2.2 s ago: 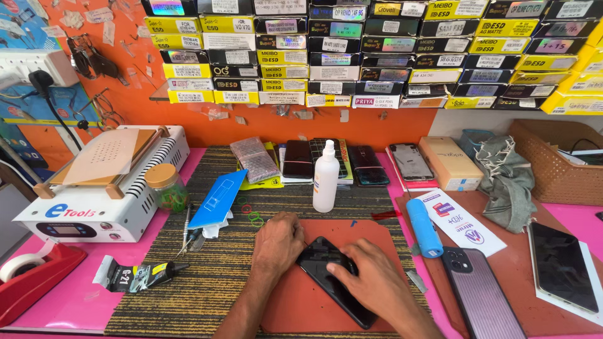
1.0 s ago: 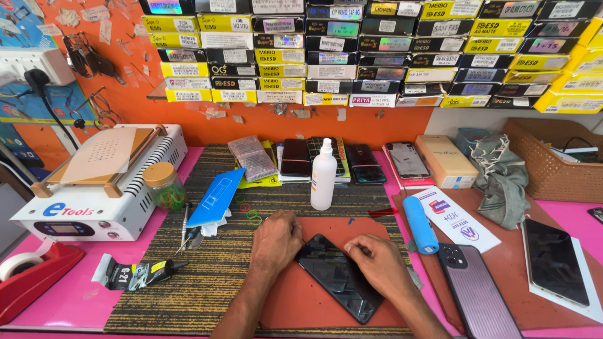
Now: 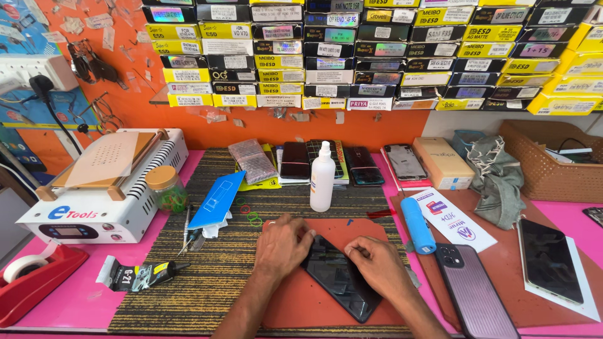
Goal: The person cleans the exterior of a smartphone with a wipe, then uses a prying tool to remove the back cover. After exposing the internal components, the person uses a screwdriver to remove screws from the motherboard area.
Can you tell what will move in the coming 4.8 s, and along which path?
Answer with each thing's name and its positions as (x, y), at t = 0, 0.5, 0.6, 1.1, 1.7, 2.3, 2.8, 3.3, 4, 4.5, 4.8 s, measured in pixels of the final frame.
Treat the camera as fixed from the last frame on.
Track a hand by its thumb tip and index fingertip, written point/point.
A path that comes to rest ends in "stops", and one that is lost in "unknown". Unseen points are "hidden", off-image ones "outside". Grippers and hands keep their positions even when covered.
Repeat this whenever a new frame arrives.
blue smartphone with black screen: (337, 277) (330, 271) (330, 272) (321, 255) (320, 252) (339, 261) (339, 262) (338, 264) (334, 263) (341, 271) (330, 266)
small flat metal prying tool: (413, 278) (413, 278) (413, 278) (413, 278) (393, 250) (375, 224) (364, 229) (362, 229) (359, 229) (393, 224) (381, 222)
left hand: (313, 233)/(304, 234) (314, 237)/(311, 229) (314, 237)/(311, 233) (316, 220)/(340, 243) (331, 221)/(334, 232) (363, 244)/(341, 212) (357, 240)/(338, 214) (359, 242)/(341, 214) (354, 242)/(343, 215) (360, 287)/(354, 235) (342, 282)/(354, 234)
right hand: (350, 251)/(349, 250) (334, 308)/(346, 250) (334, 304)/(348, 246) (328, 267)/(333, 253) (402, 263)/(407, 258) (382, 224)/(380, 218) (371, 228)/(372, 222) (367, 230)/(365, 221) (368, 231)/(365, 223) (394, 224)/(388, 216) (387, 232)/(383, 222)

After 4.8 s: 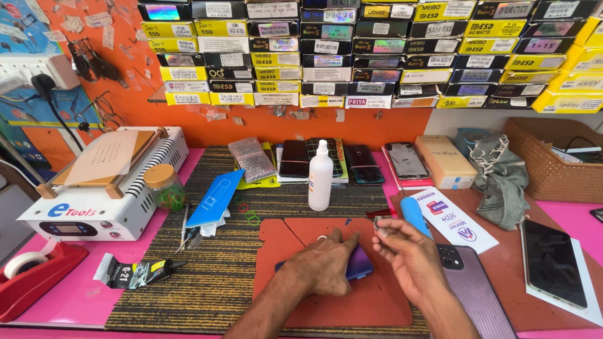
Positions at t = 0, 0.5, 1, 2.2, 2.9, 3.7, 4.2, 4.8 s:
blue smartphone with black screen: (328, 266) (324, 252) (323, 252) (324, 253) (323, 258) (335, 268) stops
small flat metal prying tool: (380, 221) (351, 237) (349, 234) (349, 239) hidden hidden hidden hidden
left hand: (339, 282)/(353, 233) (344, 259)/(339, 248) (344, 260)/(335, 250) (342, 264)/(335, 250) (339, 233)/(332, 229) (314, 231)/(313, 238) (315, 233)/(311, 243) (300, 238)/(311, 234)
right hand: (386, 232)/(382, 221) (361, 239)/(355, 229) (359, 236)/(354, 226) (359, 236)/(350, 234) (368, 224)/(361, 218) (334, 249)/(335, 233) stops

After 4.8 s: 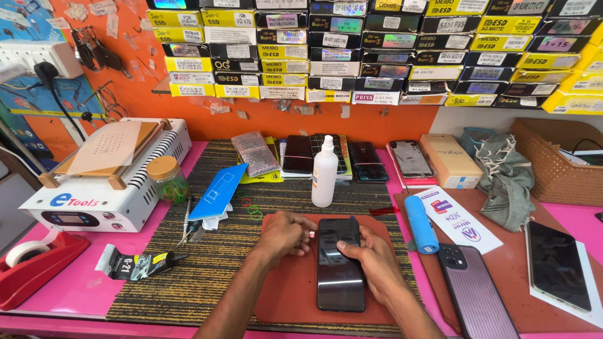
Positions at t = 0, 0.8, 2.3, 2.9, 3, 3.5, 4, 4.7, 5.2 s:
blue smartphone with black screen: (340, 265) (335, 261) (321, 236) (324, 238) (324, 237) (323, 238) (324, 239) (322, 241) (325, 247)
small flat metal prying tool: hidden hidden (348, 235) (346, 234) (346, 233) (343, 238) (342, 236) (357, 233) (329, 209)
small SIM card tray: (312, 234) hidden hidden (282, 239) stops
left hand: (303, 233)/(314, 229) (328, 226)/(310, 224) (334, 206)/(301, 196) (335, 208)/(296, 201) (335, 208)/(296, 201) (335, 210)/(296, 200) (333, 209)/(296, 202) (318, 199)/(305, 205) (308, 197)/(307, 210)
right hand: (339, 244)/(340, 231) (346, 237)/(339, 229) (352, 241)/(350, 226) (350, 235)/(348, 230) (350, 236)/(348, 230) (347, 240)/(347, 233) (347, 238)/(347, 233) (358, 237)/(358, 229) (332, 212)/(330, 203)

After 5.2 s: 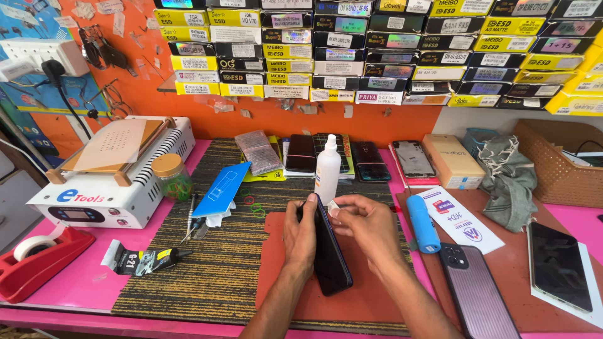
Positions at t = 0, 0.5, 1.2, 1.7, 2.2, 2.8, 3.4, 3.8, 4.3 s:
blue smartphone with black screen: (328, 246) (330, 247) (330, 251) (345, 253) (331, 264) stops
small flat metal prying tool: (333, 208) (331, 202) (323, 229) (360, 215) (375, 232) (374, 240) (373, 238) (372, 242) (379, 237)
left hand: (312, 197)/(311, 210) (315, 201)/(311, 210) (305, 204)/(306, 212) (362, 239)/(314, 196) (342, 282)/(332, 217) (341, 288)/(344, 218) stops
right hand: (336, 212)/(333, 203) (333, 202)/(332, 196) (331, 211)/(331, 204) (358, 215)/(358, 209) (381, 227)/(375, 225) (381, 238)/(375, 234) (377, 239)/(373, 233) (377, 241)/(372, 233) (383, 234)/(379, 229)

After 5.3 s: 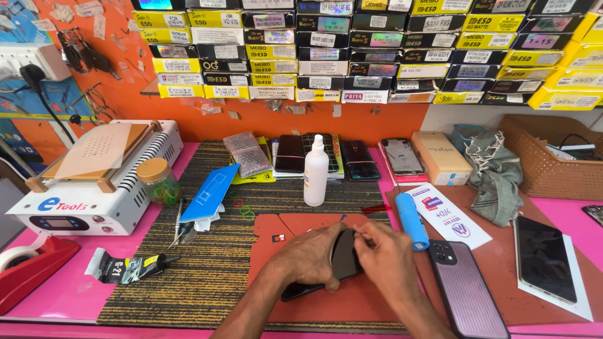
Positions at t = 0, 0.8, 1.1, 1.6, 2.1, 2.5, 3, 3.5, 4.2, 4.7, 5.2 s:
blue smartphone with black screen: (325, 266) (328, 265) (322, 258) (337, 239) (330, 240) (330, 237) (332, 239) (332, 238) (329, 235) (330, 243) (330, 244)
small flat metal prying tool: (358, 235) (362, 231) (374, 235) (367, 243) (364, 249) (361, 254) (360, 253) (360, 253) (356, 251) (349, 230) (349, 233)
left hand: (331, 292)/(343, 236) (333, 289)/(346, 229) (321, 285)/(352, 235) (323, 256)/(350, 215) (332, 210)/(310, 209) (343, 215)/(302, 193) (344, 216)/(305, 194) (344, 216)/(305, 194) (342, 214)/(309, 194) (334, 208)/(314, 200) (335, 210)/(316, 202)
right hand: (358, 235)/(359, 226) (368, 231)/(363, 225) (380, 235)/(373, 225) (362, 251)/(359, 243) (346, 271)/(351, 253) (370, 258)/(367, 250) (367, 256)/(364, 247) (365, 256)/(364, 248) (366, 255)/(360, 249) (355, 233)/(354, 228) (354, 236)/(354, 230)

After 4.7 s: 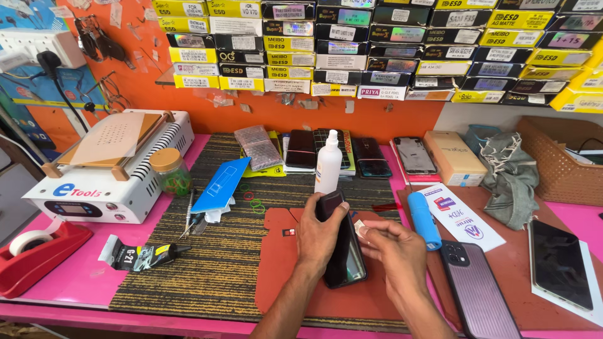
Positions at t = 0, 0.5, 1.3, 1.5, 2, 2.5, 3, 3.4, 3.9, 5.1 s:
blue smartphone with black screen: (340, 240) (340, 241) (340, 247) (344, 245) (342, 245) (342, 241) (348, 237) (349, 235) (348, 235) (343, 254)
small flat metal prying tool: (360, 228) (360, 231) (359, 239) (361, 234) (381, 259) hidden hidden hidden hidden hidden
left hand: (346, 205)/(325, 196) (347, 207)/(326, 199) (354, 212)/(325, 203) (353, 210)/(329, 205) (349, 207)/(329, 208) (345, 202)/(325, 207) (366, 220)/(319, 194) (371, 237)/(318, 191) (367, 243)/(325, 188) (357, 274)/(331, 205)
right hand: (366, 230)/(364, 225) (365, 234)/(364, 228) (361, 244)/(362, 240) (369, 238)/(366, 233) (379, 256)/(380, 249) (373, 274)/(363, 249) (374, 271)/(370, 249) (372, 267)/(368, 248) (373, 272)/(368, 253) (374, 233)/(377, 215)

